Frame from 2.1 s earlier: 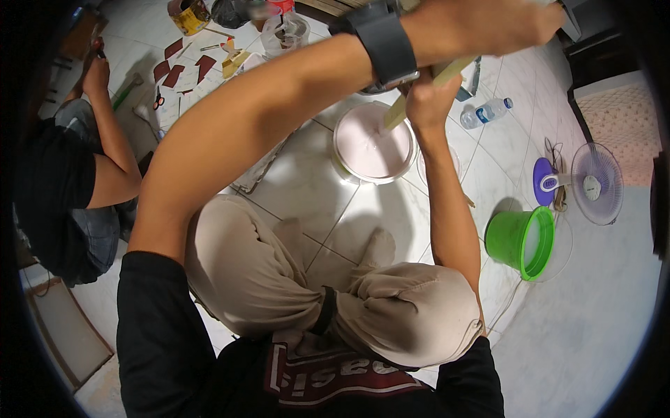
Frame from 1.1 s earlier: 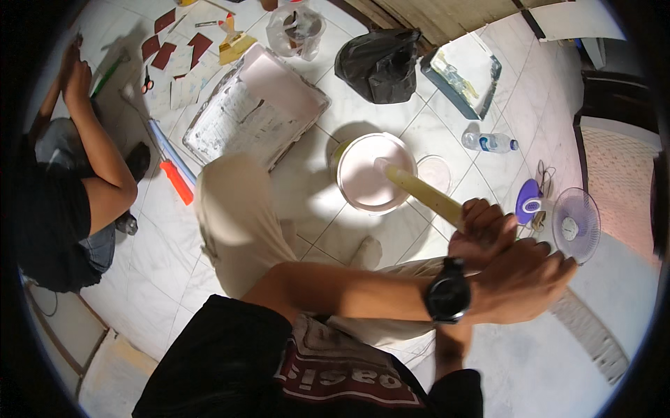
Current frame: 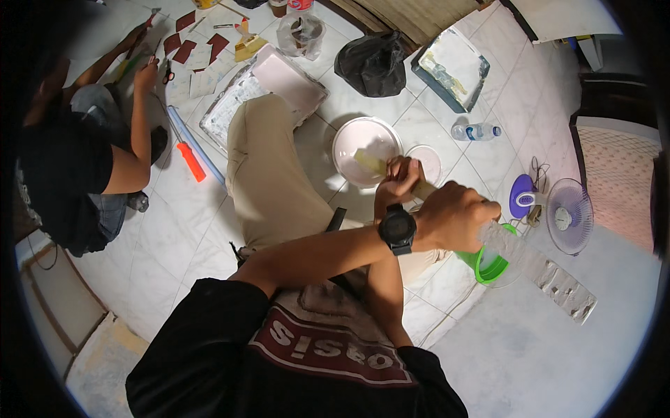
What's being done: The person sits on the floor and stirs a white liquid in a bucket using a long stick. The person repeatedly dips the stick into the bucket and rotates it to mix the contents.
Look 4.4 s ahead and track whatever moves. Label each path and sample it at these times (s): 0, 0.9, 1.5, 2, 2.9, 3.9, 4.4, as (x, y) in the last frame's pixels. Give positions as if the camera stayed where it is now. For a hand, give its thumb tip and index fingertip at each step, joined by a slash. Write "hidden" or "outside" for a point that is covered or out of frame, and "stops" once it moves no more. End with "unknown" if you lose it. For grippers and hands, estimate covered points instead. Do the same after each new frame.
long flat wooden stirring stick: (426, 191) (434, 180) (420, 179) (439, 219) (461, 195) (456, 193) (486, 202)
left hand: (477, 234)/(486, 219) (481, 233)/(495, 215) (475, 227)/(480, 210) (479, 265)/(489, 251) (310, 102)/(309, 102) (315, 101)/(316, 101) (317, 100)/(317, 100)
right hand: (416, 160)/(402, 174) (425, 150)/(414, 162) (409, 149)/(395, 164) (432, 187)/(419, 199) (444, 167)/(429, 183) (436, 167)/(424, 182) (472, 171)/(456, 183)

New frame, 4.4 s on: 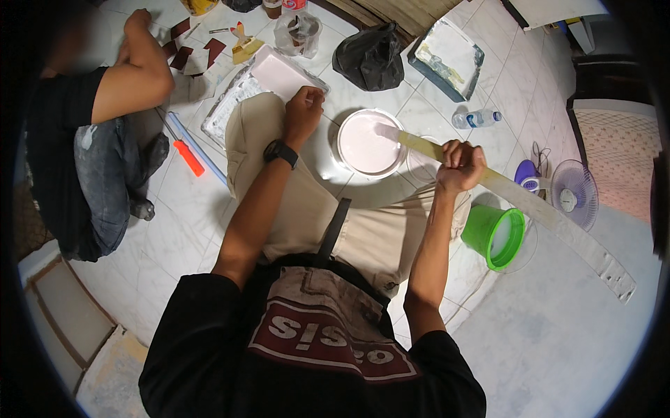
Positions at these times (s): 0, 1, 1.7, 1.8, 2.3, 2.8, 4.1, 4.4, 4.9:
long flat wooden stirring stick: (496, 182) (501, 186) (483, 180) (488, 180) (476, 173) (473, 184) (477, 180) (494, 180) (473, 182)
right hand: (480, 152)/(465, 165) (487, 156)/(471, 169) (464, 150)/(450, 164) (468, 147)/(454, 160) (457, 150)/(445, 165) (451, 151)/(441, 166) (459, 155)/(445, 170) (474, 147)/(462, 162) (449, 156)/(440, 171)

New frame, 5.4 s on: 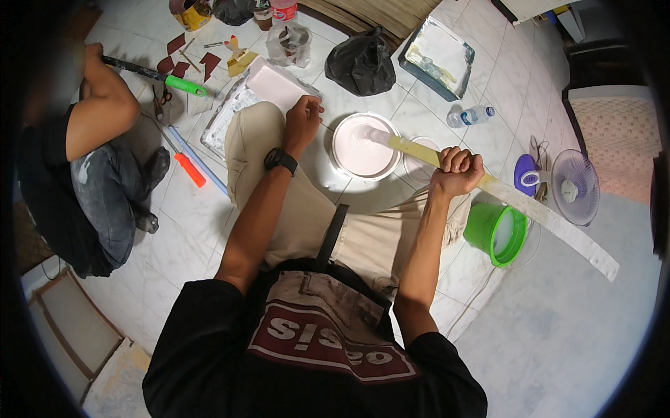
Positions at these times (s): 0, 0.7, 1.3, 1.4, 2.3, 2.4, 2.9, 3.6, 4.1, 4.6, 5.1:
long flat wooden stirring stick: (496, 187) (467, 174) (461, 168) (457, 156) (444, 129) (450, 128) (452, 160) (442, 176) (446, 68) (415, 77) (426, 62)
left hand: (317, 103)/(319, 103) (318, 103)/(320, 104) (316, 102)/(318, 103) (314, 102)/(317, 102) (314, 104)/(316, 102) (317, 103)/(319, 103) (313, 105)/(316, 103) (315, 105)/(318, 103) (482, 124)/(467, 94) (452, 98)/(426, 111) (461, 91)/(437, 98)
right hand: (480, 158)/(464, 171) (443, 149)/(432, 164) (425, 145)/(423, 163) (419, 139)/(418, 157) (404, 116)/(403, 132) (413, 110)/(413, 125) (407, 142)/(407, 157) (403, 148)/(400, 162) (370, 105)/(393, 82) (364, 118)/(363, 116) (385, 98)/(386, 100)

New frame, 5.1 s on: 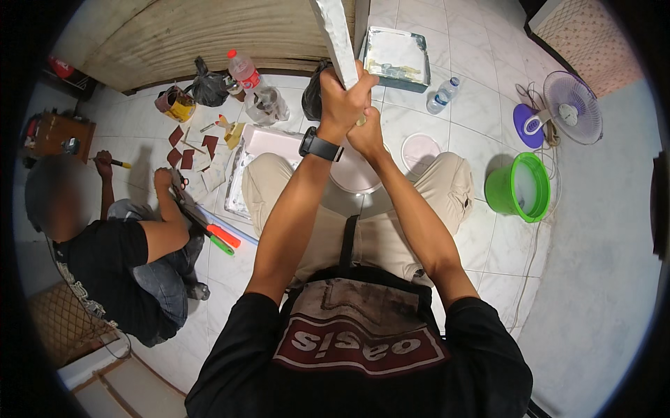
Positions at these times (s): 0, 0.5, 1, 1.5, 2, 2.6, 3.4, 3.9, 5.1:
long flat wooden stirring stick: (347, 71) (384, 78) (350, 71) (337, 73) (376, 77) (378, 77) (372, 73) (370, 72) (358, 66)
left hand: (374, 76)/(356, 92) (400, 84)/(391, 94) (371, 72)/(360, 90) (367, 76)/(350, 95) (398, 80)/(389, 92) (399, 78)/(390, 91) (396, 76)/(384, 91) (396, 68)/(381, 85) (385, 62)/(367, 82)
right hand: (340, 114)/(343, 116) (342, 119)/(347, 105) (334, 119)/(334, 115) (337, 117)/(340, 120) (345, 114)/(350, 101) (344, 114)/(348, 104) (344, 113)/(351, 100) (337, 114)/(343, 107) (347, 107)/(350, 104)

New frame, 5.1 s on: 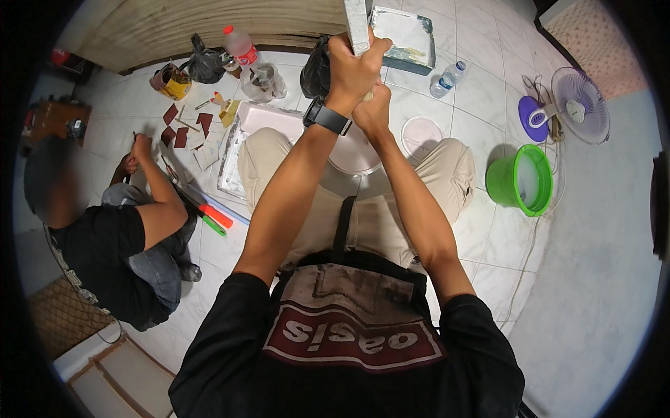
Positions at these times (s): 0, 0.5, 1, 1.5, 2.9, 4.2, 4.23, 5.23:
long flat wooden stirring stick: (360, 44) (370, 45) (383, 49) (361, 42) (365, 45) (370, 50) (371, 51) (359, 42)
left hand: (390, 40)/(369, 60) (389, 44)/(380, 53) (408, 54)/(391, 70) (379, 39)/(371, 52) (386, 45)/(376, 61) (386, 45)/(375, 61) (388, 45)/(377, 62) (382, 40)/(372, 55)
right hand: (346, 86)/(350, 83) (332, 90)/(338, 82) (356, 94)/(359, 93) (331, 85)/(335, 78) (345, 93)/(347, 98) (336, 90)/(340, 84) (340, 85)/(344, 81) (347, 83)/(349, 86)

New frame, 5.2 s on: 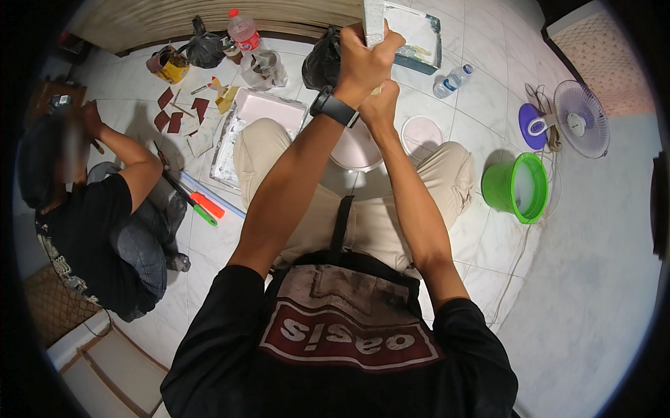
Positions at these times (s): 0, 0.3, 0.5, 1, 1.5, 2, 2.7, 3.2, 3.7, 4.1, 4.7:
long flat wooden stirring stick: (375, 38) (370, 37) (385, 39) (379, 37) (397, 45) (366, 37) (363, 36) (382, 41) (374, 36) (388, 41) (403, 40)
left hand: (401, 39)/(389, 53) (391, 42)/(383, 56) (399, 39)/(390, 50) (399, 43)/(393, 57) (416, 47)/(408, 58) (387, 38)/(377, 51) (383, 38)/(375, 53) (406, 46)/(396, 56) (394, 33)/(384, 44) (412, 49)/(401, 61) (421, 46)/(409, 56)
right hand: (356, 78)/(358, 82) (339, 88)/(342, 88) (344, 77)/(349, 74) (350, 86)/(352, 89) (360, 79)/(363, 78) (330, 82)/(335, 80) (333, 82)/(333, 85) (358, 79)/(363, 82) (338, 78)/(343, 75) (363, 83)/(365, 85) (365, 74)/(368, 75)

